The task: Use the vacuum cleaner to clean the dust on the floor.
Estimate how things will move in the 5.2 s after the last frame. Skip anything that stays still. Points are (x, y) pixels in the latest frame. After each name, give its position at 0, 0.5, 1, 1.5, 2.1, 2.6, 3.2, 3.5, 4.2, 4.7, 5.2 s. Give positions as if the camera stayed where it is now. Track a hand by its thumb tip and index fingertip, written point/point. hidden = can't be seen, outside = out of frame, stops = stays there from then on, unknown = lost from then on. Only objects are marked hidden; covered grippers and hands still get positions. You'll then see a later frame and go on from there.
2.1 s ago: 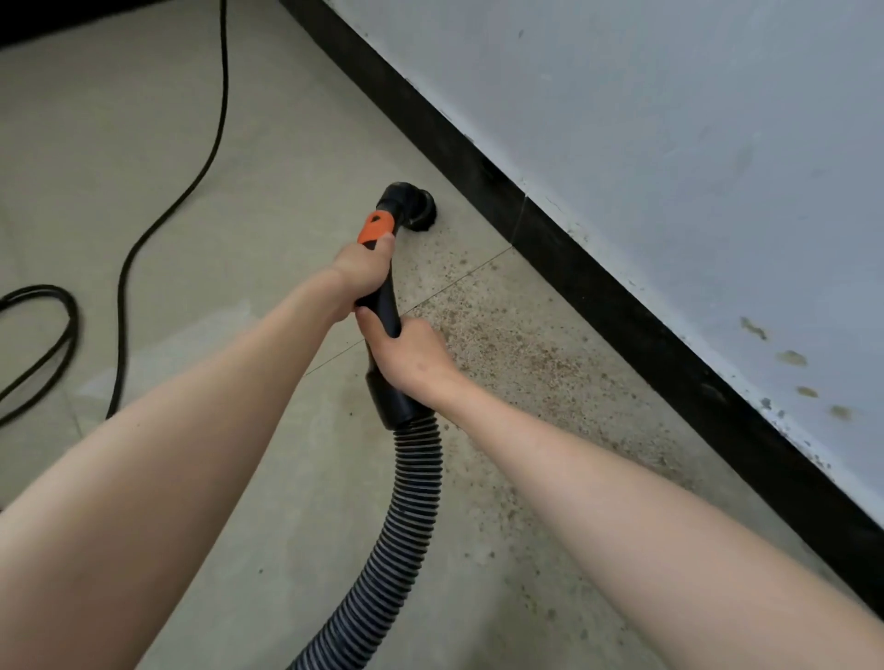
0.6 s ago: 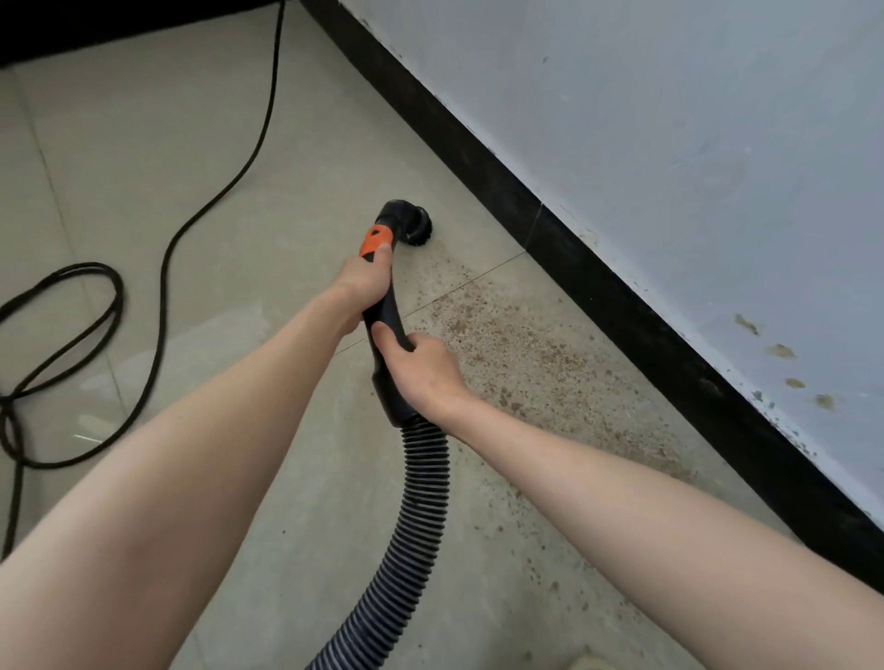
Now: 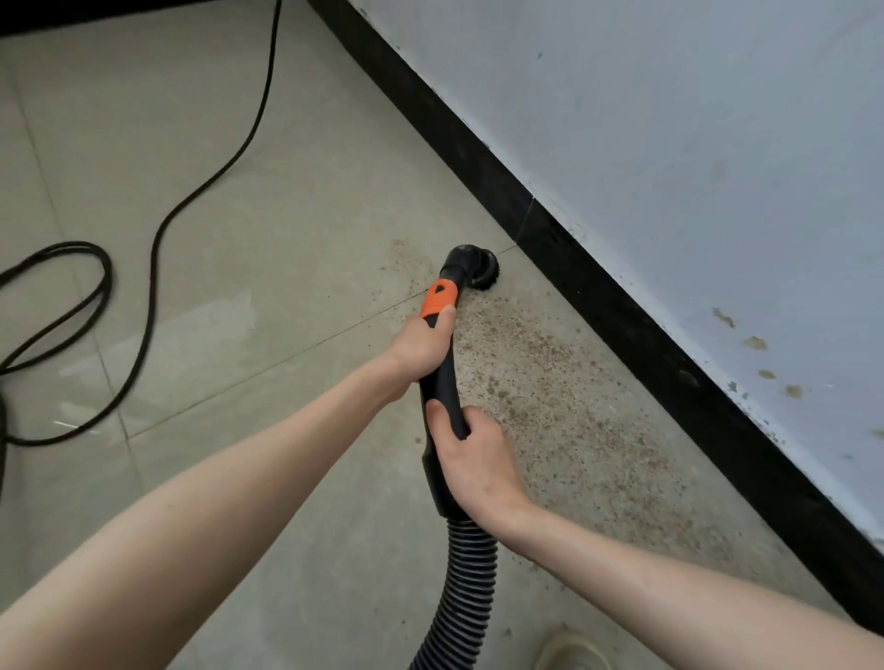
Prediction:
black and orange vacuum hose handle with brush nozzle: (441, 380) (340, 330) (394, 347) (394, 283) (417, 364) (329, 394) (381, 373) (409, 378) (367, 441) (422, 398) (303, 446)
left hand: (450, 302)/(436, 331) (336, 262)/(338, 296) (395, 275)/(391, 308) (394, 218)/(386, 250) (426, 292)/(419, 324) (315, 317)/(318, 343) (366, 301)/(366, 330) (406, 309)/(406, 339) (349, 368)/(340, 391) (412, 321)/(397, 347) (258, 384)/(256, 408)
right hand: (429, 394)/(437, 436) (332, 349)/(353, 390) (384, 359)/(399, 405) (384, 286)/(394, 325) (407, 379)/(421, 423) (328, 423)/(365, 467) (376, 393)/(406, 436) (400, 401)/(426, 444) (376, 477)/(420, 517) (416, 424)/(439, 468) (313, 472)/(348, 505)

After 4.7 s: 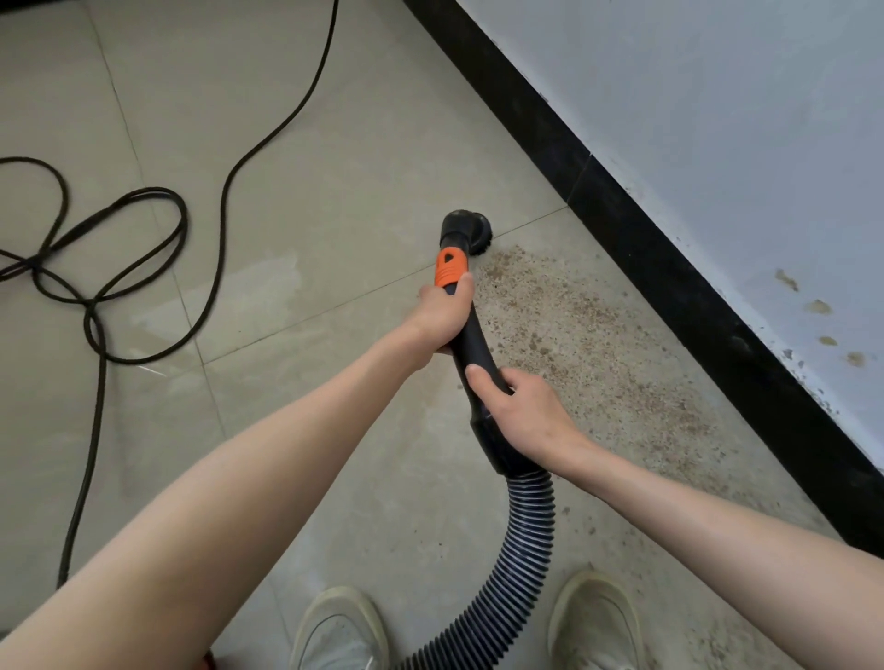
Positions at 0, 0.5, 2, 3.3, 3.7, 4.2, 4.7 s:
black and orange vacuum hose handle with brush nozzle: (470, 343) (360, 376) (475, 426) (549, 332) (587, 395) (623, 462) (605, 457)
left hand: (464, 269)/(446, 297) (321, 318)/(317, 343) (463, 352)/(464, 375) (568, 255)/(544, 294) (606, 318)/(577, 348) (650, 392)/(629, 418) (625, 380)/(600, 401)
right hand: (465, 362)/(484, 405) (371, 396)/(401, 428) (484, 462)/(511, 504) (549, 349)/(541, 382) (587, 419)/(580, 456) (625, 488)/(610, 524) (604, 491)/(592, 529)

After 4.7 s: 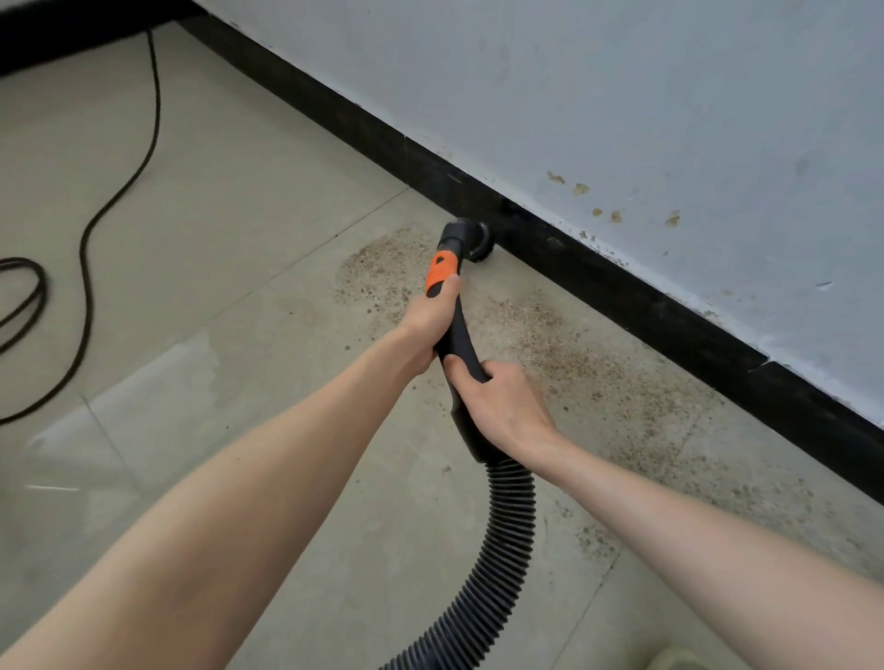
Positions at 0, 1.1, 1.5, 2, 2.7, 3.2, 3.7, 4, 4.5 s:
black and orange vacuum hose handle with brush nozzle: (456, 340) (306, 431) (300, 437) (370, 460) (401, 448) (376, 386) (392, 301) (404, 298) (423, 281)
left hand: (456, 279)/(452, 309) (262, 370)/(262, 396) (252, 380)/(255, 403) (322, 394)/(337, 419) (368, 366)/(378, 391) (335, 306)/(355, 333) (362, 249)/(381, 278) (384, 233)/(394, 275) (412, 220)/(421, 260)
right hand: (444, 351)/(457, 396) (319, 441)/(355, 481) (308, 443)/(336, 491) (356, 446)/(369, 496) (395, 453)/(415, 506) (392, 422)/(418, 443) (393, 319)/(420, 343) (403, 311)/(421, 340) (422, 289)/(435, 318)

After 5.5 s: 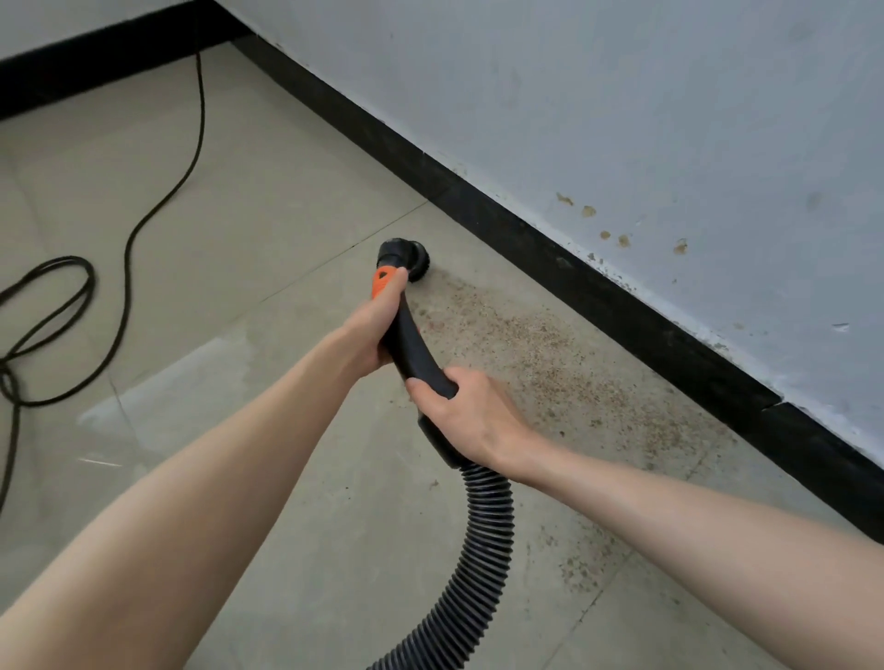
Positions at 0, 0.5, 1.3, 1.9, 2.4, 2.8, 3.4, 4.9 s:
black and orange vacuum hose handle with brush nozzle: (407, 345) (371, 405) (412, 324) (442, 338) (441, 355) (368, 408) (405, 406) (363, 382)
left hand: (409, 272)/(410, 307) (345, 332)/(352, 357) (404, 256)/(412, 288) (448, 262)/(450, 301) (443, 273)/(446, 313) (347, 329)/(357, 354) (383, 329)/(387, 355) (341, 318)/(349, 339)
right hand: (408, 376)/(433, 405) (376, 432)/(405, 461) (409, 340)/(428, 369) (432, 355)/(447, 383) (434, 376)/(455, 409) (372, 446)/(405, 468) (405, 439)/(435, 466) (365, 404)/(399, 427)

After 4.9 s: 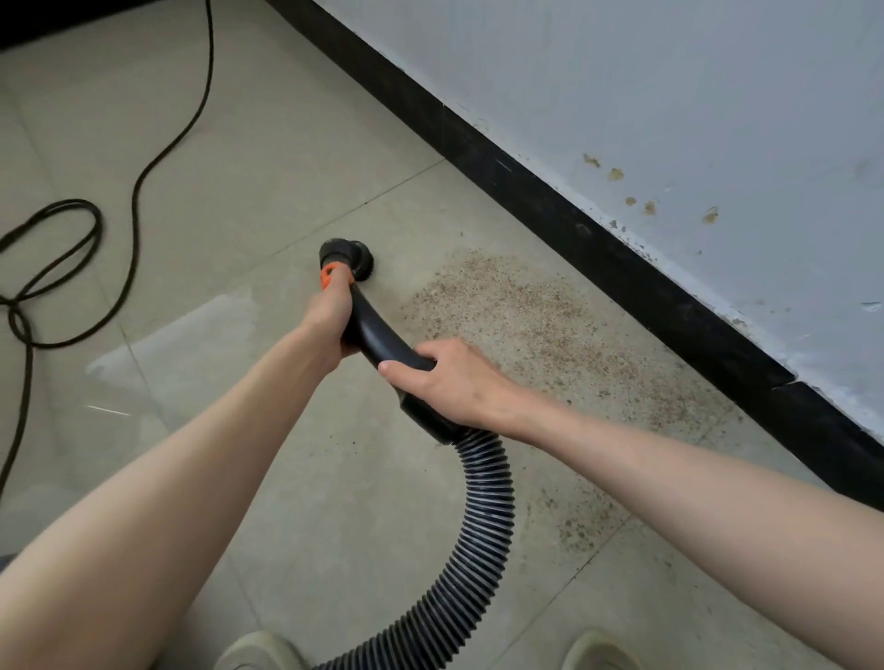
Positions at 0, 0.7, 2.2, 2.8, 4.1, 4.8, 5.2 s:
black and orange vacuum hose handle with brush nozzle: (376, 338) (459, 298) (546, 388) (447, 363) (475, 418) (561, 441) (505, 398)
left hand: (354, 274)/(361, 296) (457, 224)/(457, 260) (569, 306)/(553, 343) (459, 275)/(454, 310) (499, 336)/(484, 365) (605, 362)/(579, 389) (535, 317)/(514, 350)
right hand: (379, 359)/(411, 384) (454, 315)/(475, 347) (535, 410)/(539, 442) (439, 399)/(459, 433) (465, 450)/(468, 485) (549, 463)/(542, 494) (490, 420)/(493, 454)

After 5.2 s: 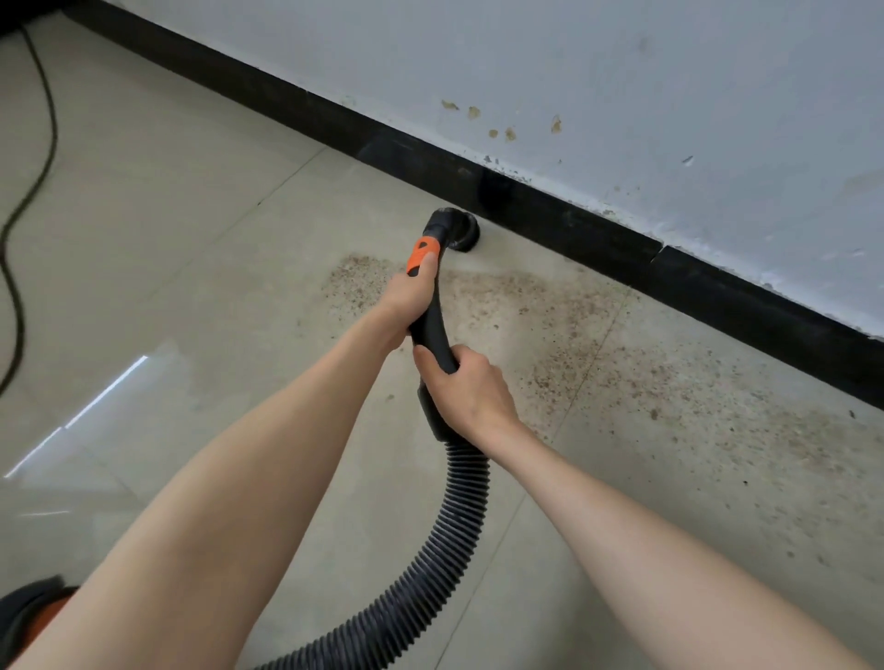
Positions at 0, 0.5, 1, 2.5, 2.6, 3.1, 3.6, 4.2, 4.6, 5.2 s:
black and orange vacuum hose handle with brush nozzle: (428, 326) (318, 353) (351, 366) (488, 367) (472, 365) (328, 369) (323, 459) (299, 498) (316, 567) (333, 607)
left hand: (435, 248)/(430, 288) (295, 278)/(306, 309) (338, 291)/(344, 330) (508, 285)/(494, 325) (486, 284)/(477, 322) (303, 296)/(308, 326) (293, 379)/(296, 406) (266, 409)/(273, 434) (276, 469)/(290, 492) (286, 509)/(304, 532)
right hand: (415, 342)/(429, 374) (309, 375)/(337, 404) (348, 395)/(372, 418) (478, 387)/(491, 416) (463, 387)/(476, 416) (323, 397)/(356, 420) (325, 498)/(360, 518) (301, 552)/(342, 550) (310, 578)/(335, 627) (334, 594)/outside

